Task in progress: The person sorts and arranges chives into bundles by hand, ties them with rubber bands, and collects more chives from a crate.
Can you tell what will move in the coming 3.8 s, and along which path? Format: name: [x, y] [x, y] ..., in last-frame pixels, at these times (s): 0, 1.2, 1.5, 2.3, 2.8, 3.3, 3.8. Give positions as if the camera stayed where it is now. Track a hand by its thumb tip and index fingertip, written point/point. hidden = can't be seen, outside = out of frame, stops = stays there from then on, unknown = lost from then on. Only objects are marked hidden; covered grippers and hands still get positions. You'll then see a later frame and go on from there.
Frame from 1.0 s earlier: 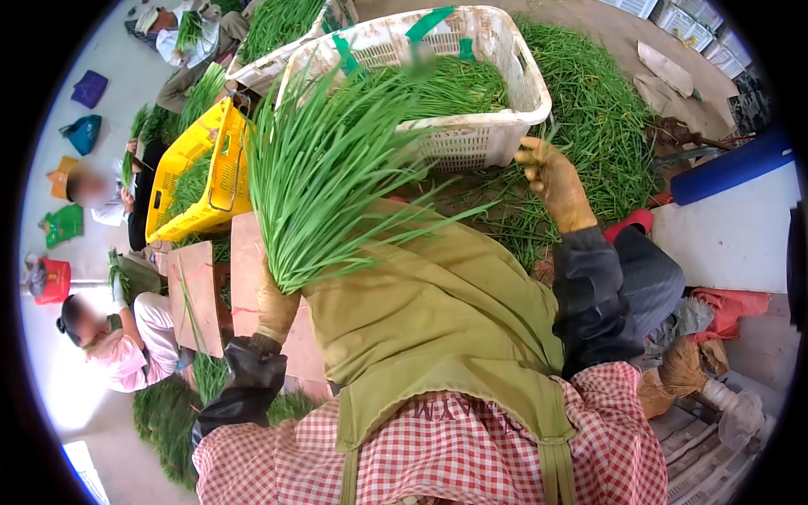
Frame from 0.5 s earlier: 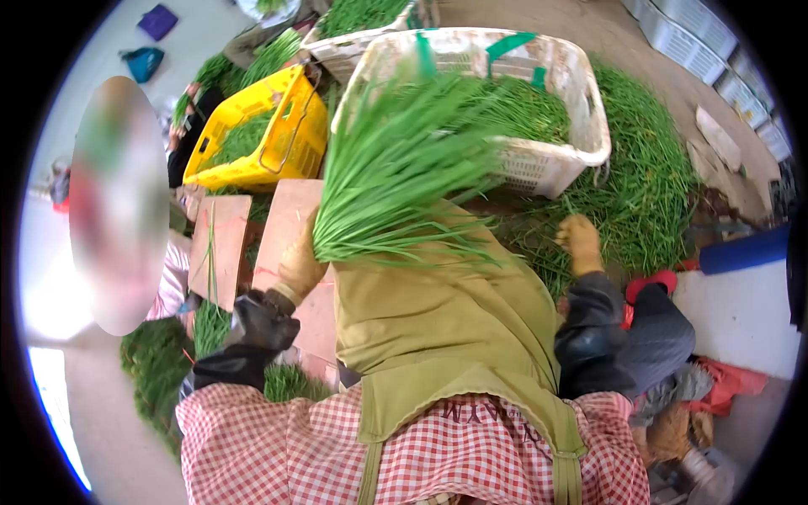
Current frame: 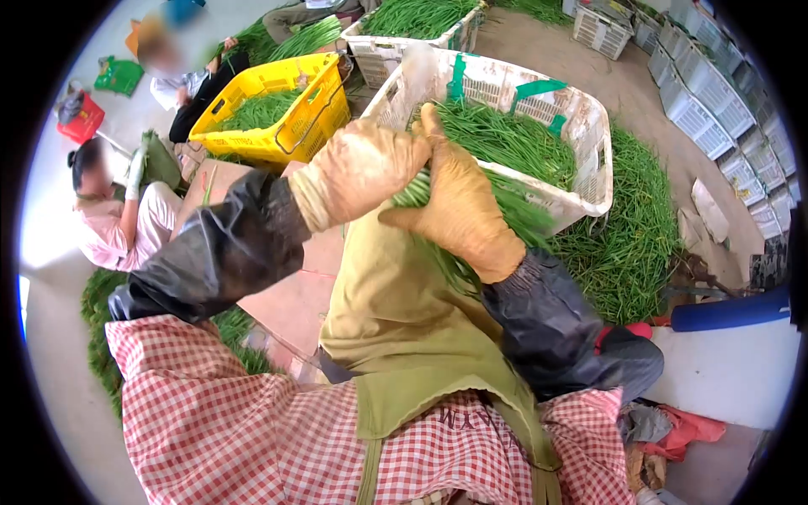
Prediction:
bunch of green chives: [461, 208] [220, 279] [260, 279] [264, 264] [278, 265] [364, 234] hidden
red tying string: hidden [280, 270] [305, 259] [313, 260] [306, 267] hidden hidden
left hand: [388, 158]/[401, 142] [239, 277]/[231, 257] [273, 276]/[267, 262] [290, 254]/[276, 245] [285, 272]/[257, 222] [412, 136]/[406, 107] [476, 136]/[487, 130]
right hand: [396, 210]/[432, 108] [290, 259]/[310, 252] [325, 272]/[328, 269] [332, 276]/[336, 275] [424, 156]/[435, 142] [523, 290]/[520, 286] [620, 187]/[619, 182]

